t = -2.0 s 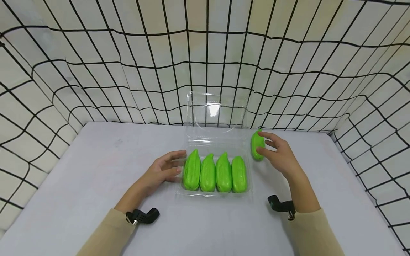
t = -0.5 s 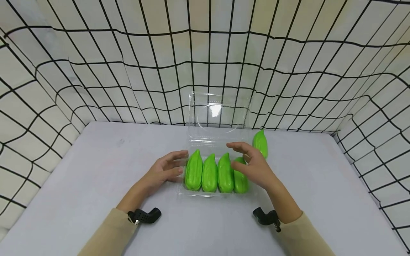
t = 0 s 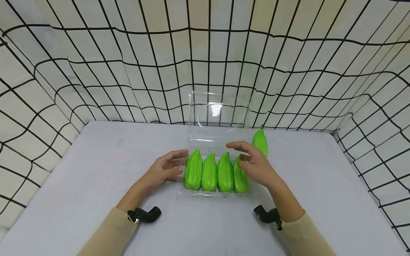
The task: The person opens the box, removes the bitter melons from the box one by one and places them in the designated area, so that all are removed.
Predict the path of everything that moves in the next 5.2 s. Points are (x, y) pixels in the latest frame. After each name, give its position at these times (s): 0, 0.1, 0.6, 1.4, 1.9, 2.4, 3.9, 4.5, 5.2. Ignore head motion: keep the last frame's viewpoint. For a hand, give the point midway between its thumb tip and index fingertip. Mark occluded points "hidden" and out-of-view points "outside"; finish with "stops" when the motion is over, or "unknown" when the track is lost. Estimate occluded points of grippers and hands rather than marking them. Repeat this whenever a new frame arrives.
green bitter melon: (226, 173) (226, 173) (226, 173) (225, 175) (226, 171) (226, 171) (226, 156) (217, 162) (221, 167)
right hand: (225, 154) (222, 157) (220, 164) (214, 162) (219, 154) (216, 160) (216, 152) (210, 160) (209, 168)

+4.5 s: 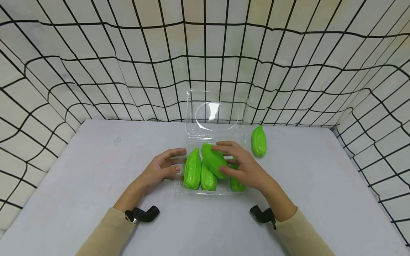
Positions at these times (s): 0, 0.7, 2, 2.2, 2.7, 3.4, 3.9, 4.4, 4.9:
green bitter melon: (215, 161) (218, 165) (229, 148) (234, 144) (248, 137) (264, 130) (270, 130) (272, 132) (275, 132)
right hand: (207, 159) (206, 167) (220, 147) (226, 143) (241, 135) (258, 127) (264, 127) (266, 127) (268, 129)

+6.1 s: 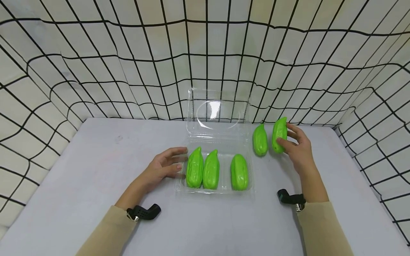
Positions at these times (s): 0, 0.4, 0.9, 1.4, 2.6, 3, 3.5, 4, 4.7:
green bitter melon: (279, 135) (278, 139) (278, 143) (278, 143) (273, 141) stops
right hand: (274, 130) (273, 134) (273, 139) (272, 139) (272, 130) (261, 129) (241, 135) (228, 142) (210, 154)

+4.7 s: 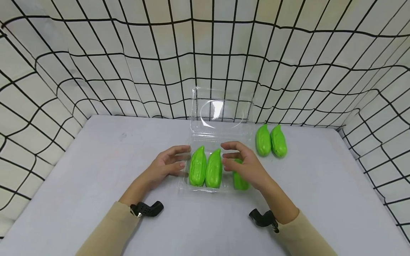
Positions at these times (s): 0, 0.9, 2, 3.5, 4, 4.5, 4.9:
right hand: (214, 153) (210, 156) (210, 156) (200, 169) (200, 171) (199, 174) (199, 175)

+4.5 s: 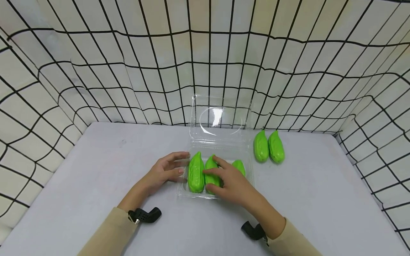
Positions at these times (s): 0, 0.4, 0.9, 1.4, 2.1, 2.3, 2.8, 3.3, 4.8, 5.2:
green bitter melon: (212, 175) (212, 175) (214, 166) (231, 150) (251, 143) (256, 141) (264, 138) (272, 136) (276, 137) (277, 138)
right hand: (197, 179) (197, 181) (202, 168) (229, 151) (248, 139) (252, 137) (262, 133) (269, 131) (273, 131) (274, 132)

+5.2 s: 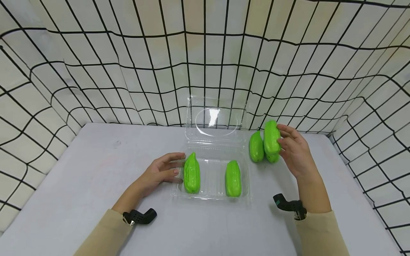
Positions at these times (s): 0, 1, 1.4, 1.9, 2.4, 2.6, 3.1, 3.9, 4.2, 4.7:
green bitter melon: (272, 139) (273, 140) (276, 141) (283, 142) (286, 144) (286, 146) (285, 147) stops
right hand: (269, 132) (266, 133) (270, 136) (274, 137) (278, 139) (278, 140) (278, 141) (277, 144) (278, 144) (281, 141)

